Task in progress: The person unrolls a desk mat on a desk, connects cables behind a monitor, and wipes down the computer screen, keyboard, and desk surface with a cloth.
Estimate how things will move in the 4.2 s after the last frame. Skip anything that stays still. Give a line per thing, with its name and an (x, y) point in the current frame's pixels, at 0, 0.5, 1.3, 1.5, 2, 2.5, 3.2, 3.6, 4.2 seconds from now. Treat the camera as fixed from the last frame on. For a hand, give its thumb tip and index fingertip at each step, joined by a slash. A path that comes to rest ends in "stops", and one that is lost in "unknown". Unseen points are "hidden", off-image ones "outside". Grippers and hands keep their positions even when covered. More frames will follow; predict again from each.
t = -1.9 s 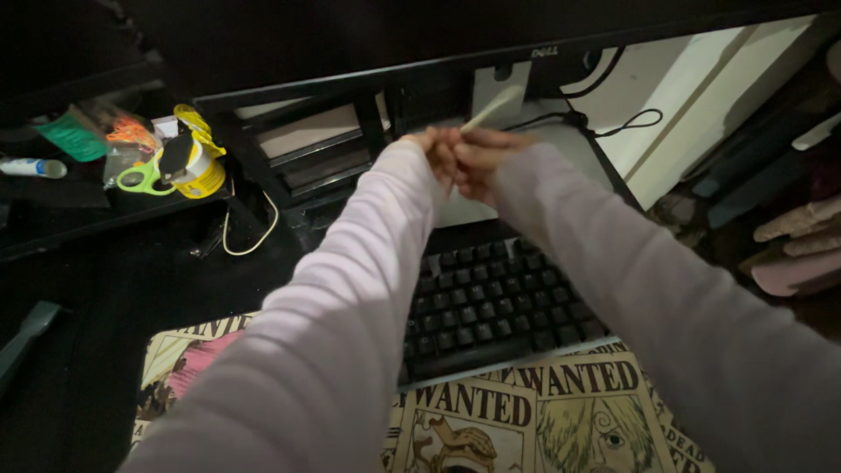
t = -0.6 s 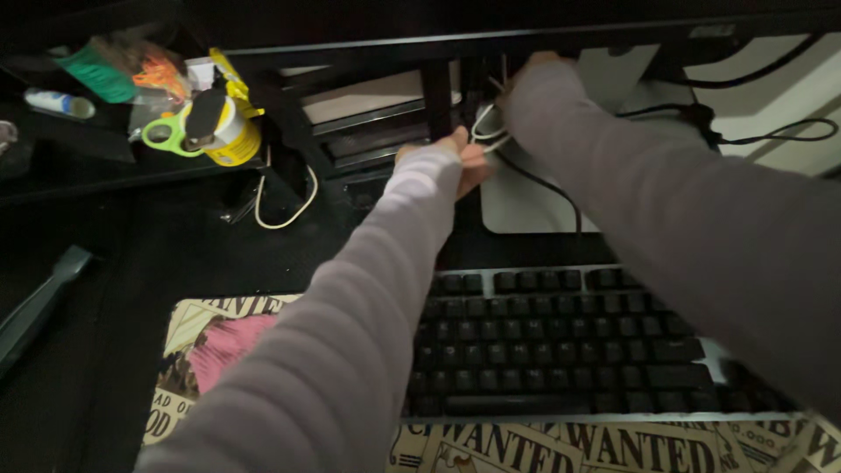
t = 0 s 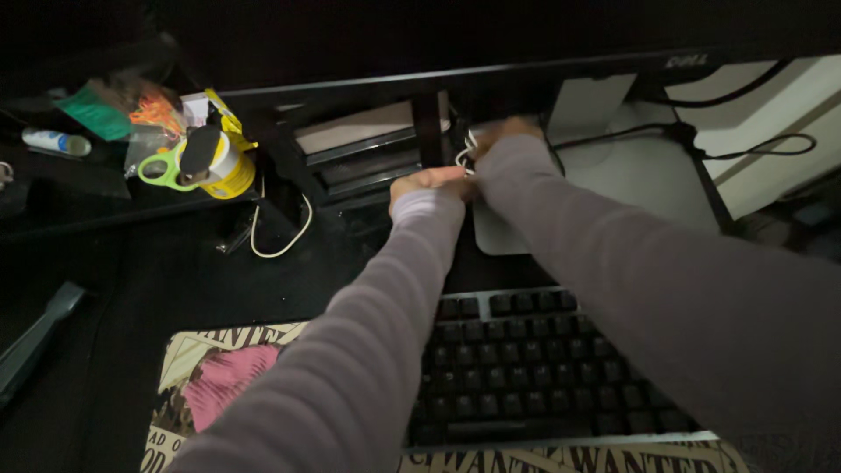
white USB cable: (467, 152) (482, 139) (506, 103) (511, 100) (479, 143) (473, 133) (474, 135) (478, 103) (479, 120)
thin black cable: (605, 135) (624, 130) (630, 124) (630, 123) (500, 160) (499, 156) (627, 128) (628, 101) (610, 119)
left hand: (453, 174)/(463, 169) (489, 167)/(481, 160) (494, 116)/(490, 127) (490, 121)/(493, 138) (481, 168)/(452, 157) (460, 147)/(447, 141) (497, 162)/(483, 182) (499, 138)/(473, 141) (485, 156)/(479, 157)
right hand: (471, 164)/(483, 161) (502, 145)/(511, 140) (515, 137)/(516, 124) (512, 140)/(511, 123) (522, 177)/(522, 164) (539, 155)/(542, 144) (492, 139)/(496, 129) (495, 138)/(501, 127) (492, 133)/(503, 118)

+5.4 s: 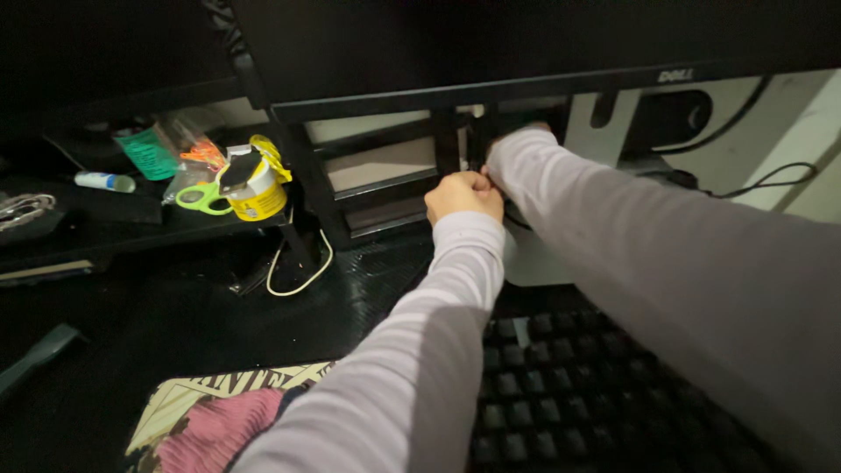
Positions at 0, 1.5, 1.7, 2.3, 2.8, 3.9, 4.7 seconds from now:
white USB cable: hidden hidden (487, 175) (487, 182) (431, 188) stops
pink and navy cloth: (230, 427) (230, 427) (230, 427) (230, 427) (230, 427) (371, 236) (349, 137)
thin black cable: (650, 172) (633, 178) (630, 178) (510, 205) stops
left hand: (487, 176)/(487, 186) (489, 188)/(483, 191) (490, 186)/(480, 197) (470, 186)/(467, 199) (279, 244)/(299, 267) (255, 106)/(326, 224) (299, 33)/(343, 72)
right hand: (491, 170)/(494, 158) (497, 170)/(501, 169) (508, 180)/(511, 179) (524, 171)/(518, 166) (329, 387)/(335, 358) (583, 65)/(490, 88) (337, 42)/(371, 60)

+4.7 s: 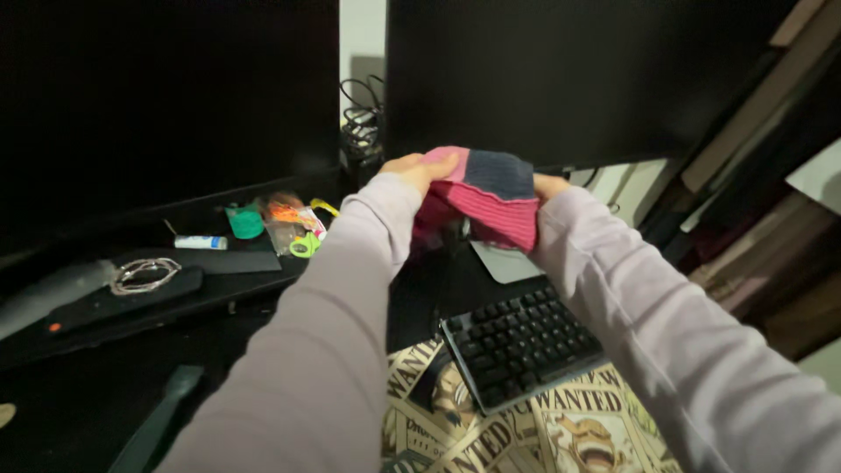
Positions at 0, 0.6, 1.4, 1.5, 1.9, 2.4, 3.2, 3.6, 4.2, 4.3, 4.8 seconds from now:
pink and navy cloth: (478, 194) outside (473, 30) (465, 15) outside outside outside outside outside outside outside
left hand: (455, 153)/(453, 166) outside/(376, 4) outside/(383, 13) outside/(385, 7) outside outside outside outside outside outside outside
right hand: (496, 159)/(489, 163) outside (421, 76)/(437, 5) (412, 63)/outside outside outside outside outside outside outside outside

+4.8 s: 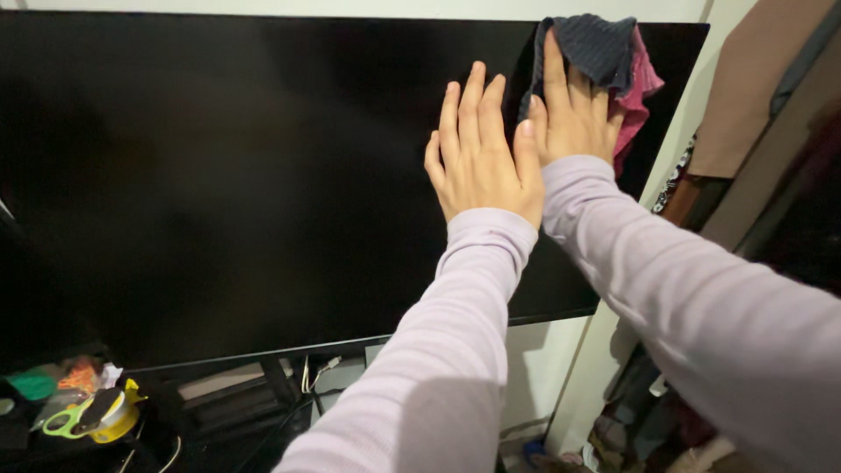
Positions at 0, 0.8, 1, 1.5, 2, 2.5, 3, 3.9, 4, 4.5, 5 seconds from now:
pink and navy cloth: (598, 72) (646, 88) (648, 105) (573, 144) (586, 190) (570, 201) (373, 216) (365, 248) (426, 266) (204, 351) (217, 358)
left hand: (525, 126)/(496, 76) (493, 141)/(466, 90) (485, 144)/(459, 94) (440, 183)/(411, 138) (430, 249)/(409, 208) (369, 287)/(342, 248) (152, 290)/(109, 274) (99, 332)/(100, 312) (96, 339)/(100, 320) (65, 346)/(118, 341) (72, 349)/(119, 342)
right hand: (529, 107)/(553, 37) (592, 103)/(637, 40) (596, 116)/(645, 60) (516, 145)/(556, 87) (533, 206)/(571, 152) (524, 200)/(565, 158) (319, 233)/(332, 176) (329, 263)/(343, 220) (399, 251)/(426, 227) (170, 403)/(170, 366) (177, 416)/(165, 354)

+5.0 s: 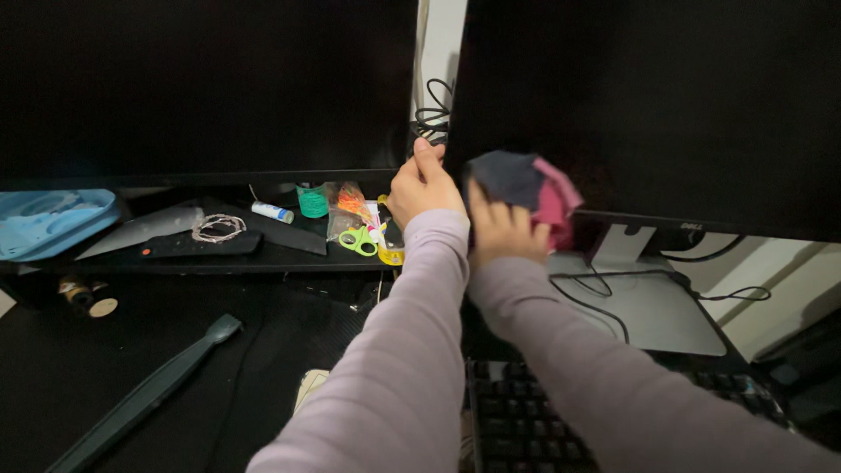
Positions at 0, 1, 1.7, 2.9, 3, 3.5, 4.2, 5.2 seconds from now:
pink and navy cloth: (526, 191) (766, 263) outside outside outside (837, 213) (690, 263) (445, 205)
left hand: (421, 138)/(437, 147) (719, 232)/(669, 256) outside outside outside outside/(821, 74) (502, 230)/(457, 224) (403, 193)/(439, 201)
right hand: (464, 236)/(475, 173) (724, 303)/(724, 259) outside outside outside (829, 164)/outside (695, 234)/(741, 226) (438, 255)/(432, 209)

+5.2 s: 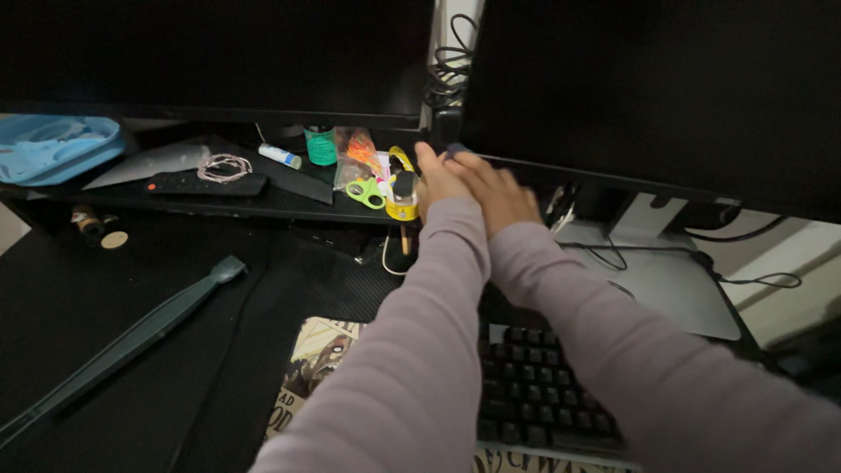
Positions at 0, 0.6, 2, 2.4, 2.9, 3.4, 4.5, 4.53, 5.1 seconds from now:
pink and navy cloth: (460, 155) (617, 229) outside (819, 327) (747, 304) (716, 298) (564, 234) (551, 231) (447, 185)
left hand: (416, 140)/(455, 154) (636, 166)/(630, 202) (811, 211)/(799, 231) (766, 212)/(759, 225) (726, 230)/(746, 239) (700, 230)/(696, 233) (467, 179)/(474, 169) (462, 179)/(470, 168) (416, 190)/(446, 196)
right hand: (449, 208)/(446, 159) (664, 262)/(666, 202) outside outside (792, 251)/(774, 260) (760, 250)/(742, 255) (599, 171)/(599, 170) (587, 170)/(587, 168) (455, 169)/(458, 171)

